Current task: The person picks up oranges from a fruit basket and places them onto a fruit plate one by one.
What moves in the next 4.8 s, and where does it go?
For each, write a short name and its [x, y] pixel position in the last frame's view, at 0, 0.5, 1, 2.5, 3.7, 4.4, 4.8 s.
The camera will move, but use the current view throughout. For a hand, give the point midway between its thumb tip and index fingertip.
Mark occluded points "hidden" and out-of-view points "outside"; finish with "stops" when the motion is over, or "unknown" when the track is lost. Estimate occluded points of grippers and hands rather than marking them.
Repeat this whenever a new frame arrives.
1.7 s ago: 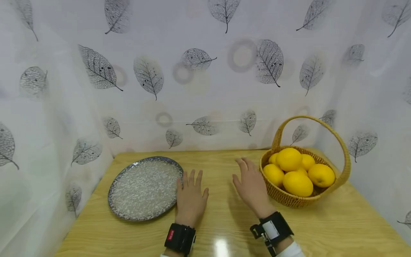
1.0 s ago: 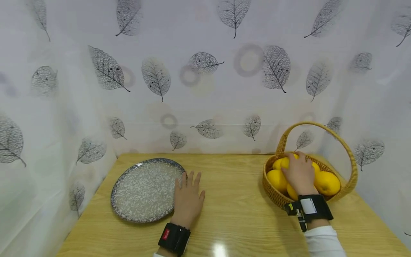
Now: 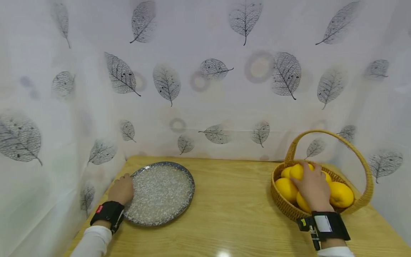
round speckled gray plate: [157, 193] [160, 194] [176, 199] [227, 218] stops
yellow orange: [301, 173] [301, 174] [302, 173] [301, 173] [292, 162] [227, 175] [220, 182]
left hand: [127, 182] [130, 180] [149, 182] [194, 196] stops
right hand: [295, 170] [296, 171] [295, 170] [295, 171] [286, 160] [223, 172] [214, 181]

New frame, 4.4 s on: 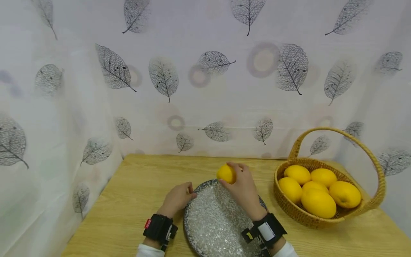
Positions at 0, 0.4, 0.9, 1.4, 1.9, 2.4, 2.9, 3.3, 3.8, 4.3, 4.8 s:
yellow orange: [228, 175] [220, 182] stops
right hand: [224, 173] [215, 181] [215, 180] [216, 179] [217, 179] [217, 178] [218, 178] [219, 177] [220, 177] [251, 169] [296, 173]

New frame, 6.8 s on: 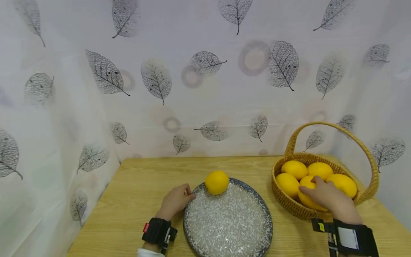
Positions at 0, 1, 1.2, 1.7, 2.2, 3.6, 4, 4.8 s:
yellow orange: [316, 197] [313, 194] [314, 190] [308, 180] [281, 170] [241, 187] stops
right hand: [306, 184] [305, 183] [307, 180] [300, 169] [273, 162] [239, 182] [239, 181] [239, 177]

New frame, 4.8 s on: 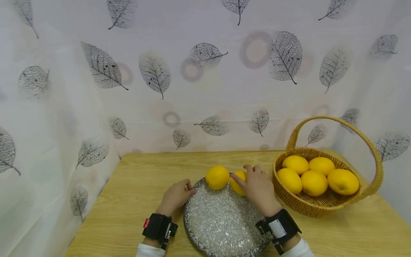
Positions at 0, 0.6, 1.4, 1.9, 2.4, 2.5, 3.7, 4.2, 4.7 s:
right hand: [239, 173] [241, 168] [260, 157] [273, 153] [288, 153] [289, 153] [302, 185] unknown

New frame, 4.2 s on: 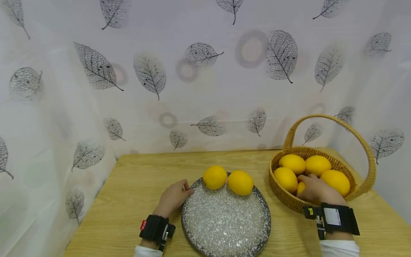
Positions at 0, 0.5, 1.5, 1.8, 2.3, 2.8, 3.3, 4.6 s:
yellow orange: hidden hidden [307, 182] [306, 178] [304, 177] [299, 172] [292, 168] [260, 165]

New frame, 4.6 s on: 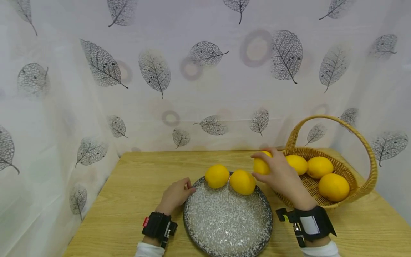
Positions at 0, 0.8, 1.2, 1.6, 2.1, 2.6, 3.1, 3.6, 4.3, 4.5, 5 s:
yellow orange: [264, 165] [233, 172] [218, 179] [208, 187] [201, 196] stops
right hand: [252, 166] [222, 176] [209, 183] [199, 191] [193, 199] [195, 198] stops

